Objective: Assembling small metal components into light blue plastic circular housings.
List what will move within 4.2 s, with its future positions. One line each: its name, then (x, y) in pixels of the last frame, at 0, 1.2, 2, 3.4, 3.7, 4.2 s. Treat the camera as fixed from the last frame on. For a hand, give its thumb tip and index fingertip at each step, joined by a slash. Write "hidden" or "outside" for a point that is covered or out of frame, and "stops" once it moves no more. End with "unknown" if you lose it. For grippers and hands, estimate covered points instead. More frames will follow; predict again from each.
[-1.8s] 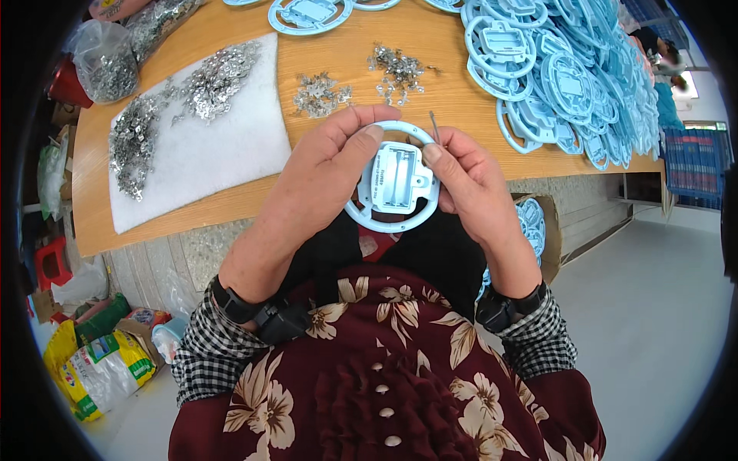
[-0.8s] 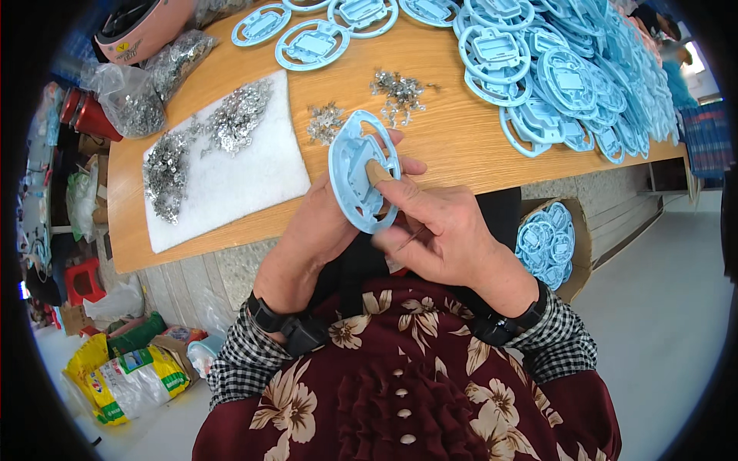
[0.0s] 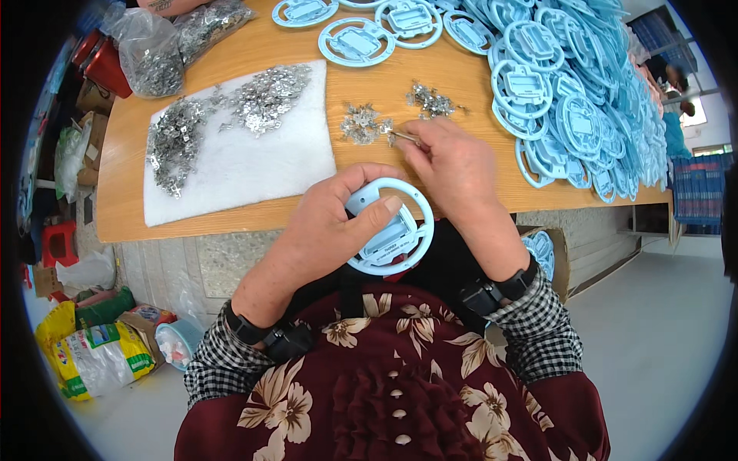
light blue circular housing: (389, 228) (383, 234) (376, 231) (390, 201) (390, 202) (395, 204)
thin metal pick tool: (404, 136) hidden hidden (437, 183) (432, 186) (441, 197)
left hand: (394, 205)/(395, 184) (386, 189)/(390, 191) (380, 178)/(387, 176) (368, 157)/(386, 156) stops
right hand: (408, 146)/(412, 138) (408, 136)/(414, 130) (399, 143)/(407, 135) (422, 194)/(430, 189) (425, 197)/(433, 194) (431, 204)/(428, 192)

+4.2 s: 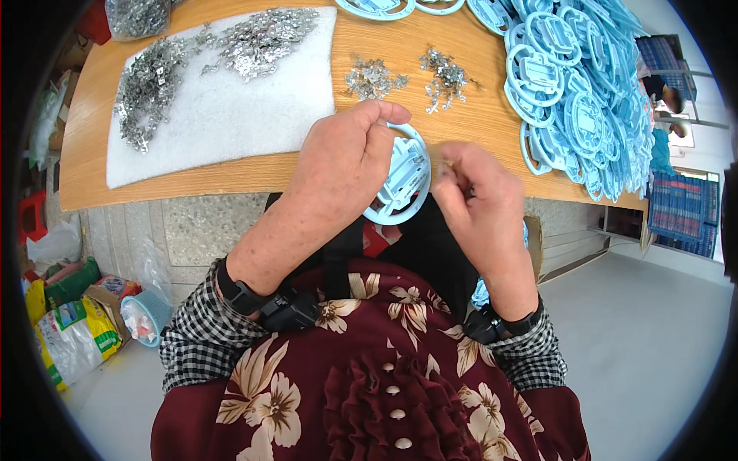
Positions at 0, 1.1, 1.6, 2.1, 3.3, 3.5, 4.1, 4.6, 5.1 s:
light blue circular housing: (398, 173) (393, 175) (394, 175) (396, 174) (380, 168) (385, 182) (381, 194) (307, 167) (306, 177)
thin metal pick tool: (450, 171) (447, 177) (420, 193) (472, 156) (467, 147) (474, 151) (465, 102) (424, 83) (285, 57)
left hand: (381, 119)/(394, 121) (379, 122)/(392, 122) (376, 123)/(392, 123) (374, 120)/(395, 115) (399, 135)/(422, 156) (399, 133)/(415, 165) (377, 161)/(383, 140) (275, 108)/(307, 98) (288, 116)/(315, 120)
right hand: (438, 177)/(437, 163) (437, 181)/(436, 167) (431, 183)/(434, 172) (443, 158)/(446, 158) (414, 163)/(411, 133) (417, 162)/(412, 148) (450, 114)/(457, 102) (420, 94)/(425, 80) (289, 69)/(291, 60)

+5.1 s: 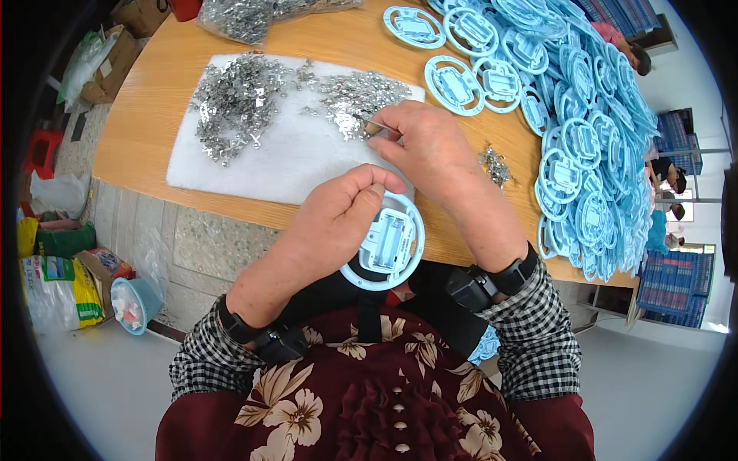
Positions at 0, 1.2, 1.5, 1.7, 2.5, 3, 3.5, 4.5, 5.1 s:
thin metal pick tool: (378, 124) (405, 124) (401, 124) (398, 122) (460, 188) (418, 203) (413, 252) (410, 220) (438, 215)
small metal contact clip: hidden (386, 139) (382, 140) (384, 143) (415, 190) (397, 214) hidden hidden hidden
right hand: (381, 138)/(381, 129) (397, 148)/(401, 136) (393, 147)/(395, 135) (395, 151)/(396, 140) (424, 199)/(434, 187) (409, 218)/(420, 211) (412, 235)/(407, 219) (437, 240)/(417, 219) (435, 233)/(415, 218)

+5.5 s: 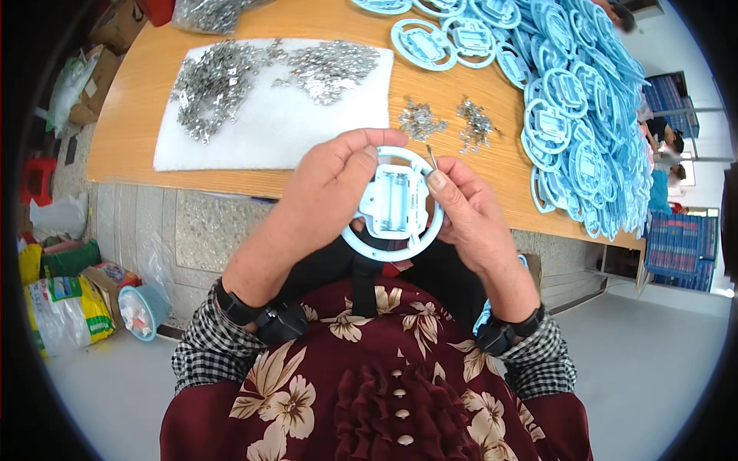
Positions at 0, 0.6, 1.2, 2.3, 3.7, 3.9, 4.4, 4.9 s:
light blue circular housing: (392, 204) (402, 193) (418, 197) (437, 213) hidden hidden hidden hidden
light blue circular housing: (423, 44) (423, 44) (423, 44) (423, 44) (480, 120) (467, 179) (460, 183) (430, 203)
thin metal pick tool: (432, 158) (471, 164) (476, 173) (489, 197) (531, 193) (515, 187) (510, 187) (492, 159)
left hand: (370, 153)/(395, 149) (420, 183)/(437, 177) (418, 176)/(453, 182) (443, 191)/(473, 206) (471, 91)/(470, 91) (461, 152)/(465, 154) (452, 154)/(455, 154) (437, 159)/(442, 163)
right hand: (438, 174)/(419, 180) (456, 184)/(453, 169) (460, 188)/(451, 168) (480, 213)/(458, 217) (524, 204)/(517, 190) (500, 193)/(484, 186) (492, 195)/(474, 191) (485, 165)/(489, 155)

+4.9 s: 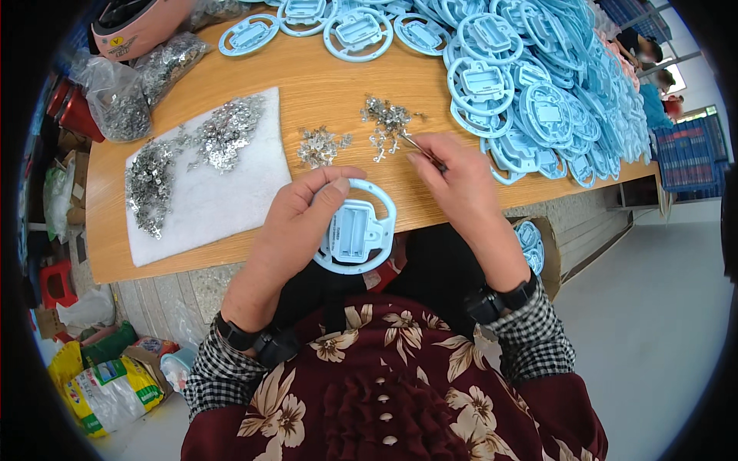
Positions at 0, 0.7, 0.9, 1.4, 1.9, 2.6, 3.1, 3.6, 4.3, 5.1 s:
light blue circular housing: (352, 228) (372, 222) (369, 221) (365, 216) (365, 217) (369, 210) stops
thin metal pick tool: (422, 151) (413, 165) (425, 162) (416, 169) (403, 189) (403, 188) (387, 177) (389, 190) (390, 192) (417, 179)
small metal spring contact: hidden (390, 168) (394, 174) (388, 186) (383, 189) hidden hidden hidden hidden hidden
left hand: (342, 182)/(359, 180) (382, 174)/(379, 176) (380, 173)/(377, 176) (362, 160)/(370, 165) (362, 161)/(369, 166) stops
right hand: (415, 160)/(418, 148) (402, 175)/(409, 172) (410, 176)/(415, 170) (402, 190)/(402, 179) (392, 198)/(396, 188) (417, 205)/(407, 182) (415, 210)/(392, 192) (412, 207)/(392, 188) (412, 208)/(394, 189) (420, 209)/(402, 190)

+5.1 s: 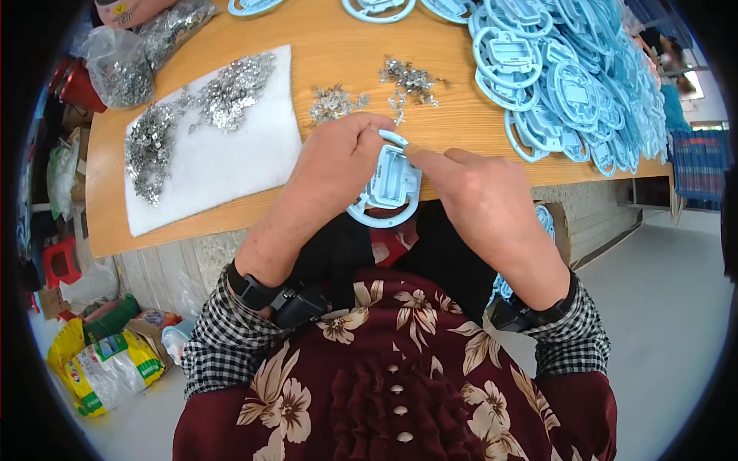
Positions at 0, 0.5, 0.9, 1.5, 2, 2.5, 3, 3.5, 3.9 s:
light blue circular housing: (385, 180) (420, 199) (381, 166) (392, 159) (428, 190) (384, 215) (305, 237) (287, 228) (278, 203)
thin metal pick tool: (440, 147) (462, 139) (440, 155) (457, 165) (471, 174) (408, 105) (262, 92) (268, 71) (277, 79)
small metal contact clip: hidden hidden hidden hidden hidden hidden hidden (268, 99) (272, 125)
left hand: (375, 128)/(385, 129) (403, 162)/(420, 148) (408, 163)/(415, 132) (411, 143)/(431, 128) (401, 188)/(401, 130) (372, 194)/(380, 170) (287, 184)/(311, 188) (254, 165)/(282, 158) (260, 141)/(277, 145)
right hand: (441, 180)/(423, 159) (460, 153)/(436, 154) (451, 174)/(443, 150) (416, 203)/(411, 172) (459, 210)/(455, 206) (410, 116)/(407, 109) (265, 101)/(263, 90) (267, 102)/(273, 99) (274, 123)/(287, 124)

